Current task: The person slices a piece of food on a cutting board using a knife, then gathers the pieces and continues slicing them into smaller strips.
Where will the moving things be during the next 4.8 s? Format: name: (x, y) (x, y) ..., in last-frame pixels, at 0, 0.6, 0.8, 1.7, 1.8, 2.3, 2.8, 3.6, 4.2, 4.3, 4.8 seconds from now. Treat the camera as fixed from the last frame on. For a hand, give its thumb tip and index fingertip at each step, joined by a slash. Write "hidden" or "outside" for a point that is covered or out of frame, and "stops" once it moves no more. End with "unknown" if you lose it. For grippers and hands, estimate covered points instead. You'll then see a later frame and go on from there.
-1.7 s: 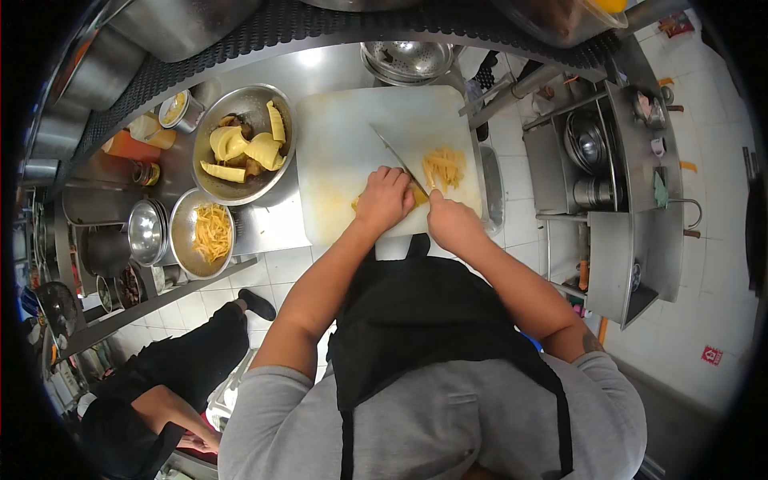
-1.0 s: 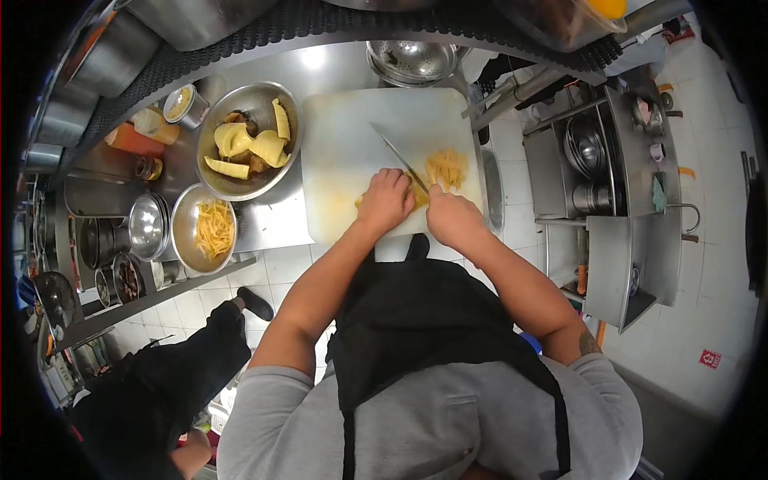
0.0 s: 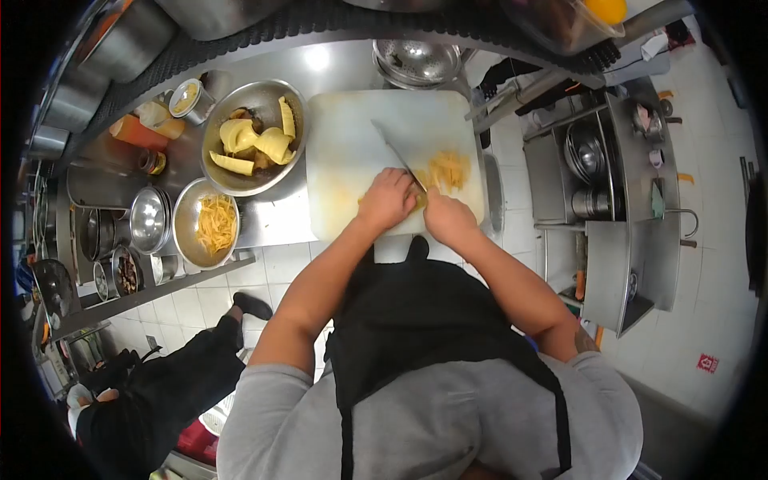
chef's knife with orange handle: (419, 184) (416, 187) (419, 188) (413, 187) (412, 186) (419, 183) (407, 187) (412, 187) (403, 190) stops
left hand: (411, 194)/(410, 181) (409, 195)/(407, 182) (409, 195)/(406, 182) (405, 198)/(403, 184) (405, 198)/(402, 185) (396, 198)/(394, 185) (400, 201)/(398, 188) stops
right hand: (435, 211)/(437, 208) (432, 213)/(434, 209) (435, 212)/(436, 208) (427, 212)/(429, 208) (428, 214)/(431, 210) (430, 207)/(437, 203) (422, 212)/(425, 207) (424, 207)/(429, 202) (416, 213)/(419, 206) (419, 210)/(422, 202) (415, 217)/(419, 212)

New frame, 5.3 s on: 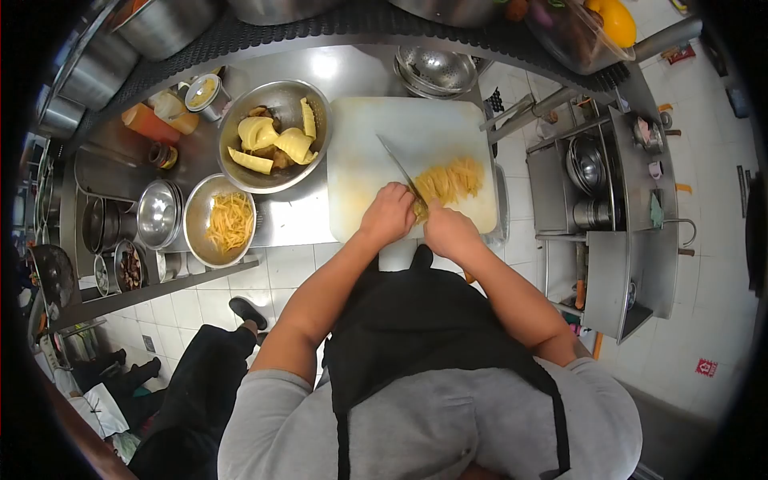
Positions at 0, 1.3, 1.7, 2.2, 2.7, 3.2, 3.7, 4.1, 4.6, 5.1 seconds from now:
chef's knife with orange handle: (420, 198) (413, 197) (415, 198) (412, 202) (410, 198) (408, 202) (425, 195) (435, 188) (446, 199) (443, 204)
left hand: (410, 210)/(409, 199) (403, 217)/(407, 204) (401, 216)/(405, 203) (399, 215)/(404, 203) (399, 214)/(399, 206) (397, 214)/(398, 208) (396, 216)/(395, 208) (420, 224)/(436, 194) (420, 215)/(438, 185) (389, 217)/(389, 205)
right hand: (434, 220)/(437, 214) (427, 221)/(428, 215) (429, 217)/(432, 212) (425, 226)/(428, 220) (424, 218)/(428, 211) (422, 229)/(425, 223) (432, 213)/(438, 208) (449, 211)/(462, 197) (460, 216)/(470, 202) (454, 229)/(458, 225)

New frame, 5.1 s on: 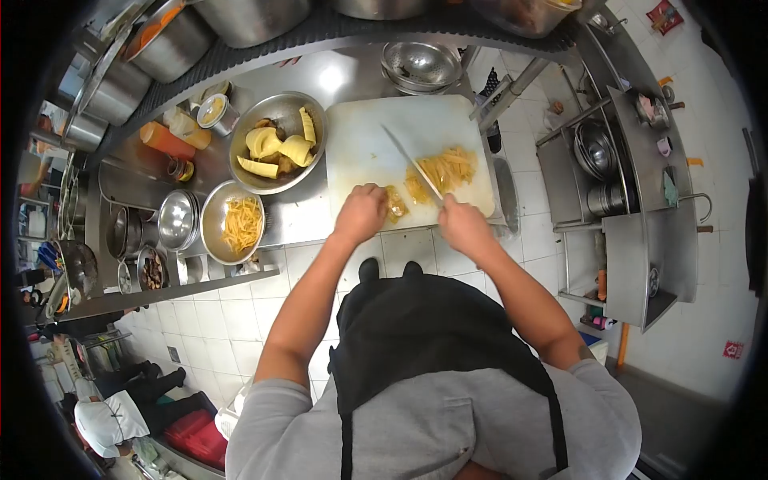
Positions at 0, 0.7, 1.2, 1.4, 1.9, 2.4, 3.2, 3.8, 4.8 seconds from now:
chef's knife with orange handle: (433, 190) (397, 196) (396, 197) (394, 195) (396, 200) (392, 199) (387, 196) (385, 198) (392, 200)
right hand: (446, 213)/(450, 209) (414, 217)/(417, 212) (413, 215)/(416, 212) (409, 212)/(412, 209) (409, 219)/(412, 215) (407, 216)/(409, 212) (400, 213)/(402, 208) stops

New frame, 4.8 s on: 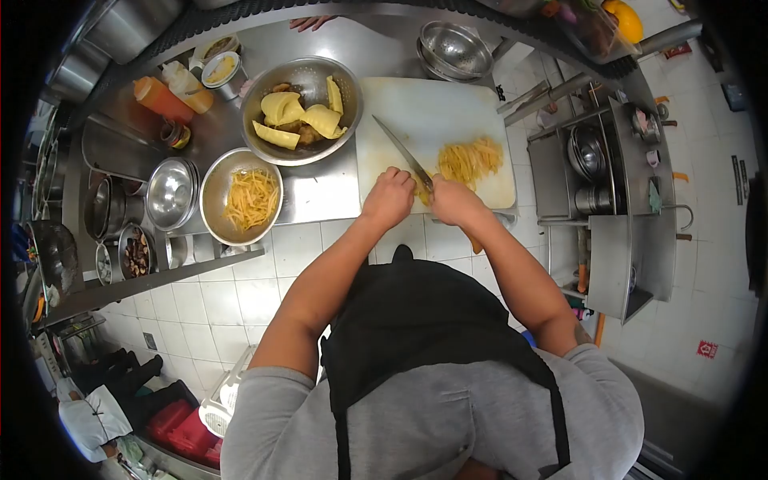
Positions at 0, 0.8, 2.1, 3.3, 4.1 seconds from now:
chef's knife with orange handle: (427, 182) (417, 181) (453, 163) (522, 171) (507, 173)
yellow piece of bamboo shoot: (413, 191) (410, 190) (458, 173) (435, 172) (455, 155)
pile of yellow bamboo shoot strips: (469, 161) (469, 161) (469, 161) (452, 161) (455, 154)
left hand: (410, 193)/(410, 187) (411, 195)/(411, 190) (466, 180)/(470, 166) (429, 164)/(396, 157) (472, 151)/(441, 141)
right hand: (437, 197)/(438, 190) (423, 197)/(429, 194) (471, 186)/(481, 175) (528, 183)/(528, 179) (514, 185)/(513, 179)

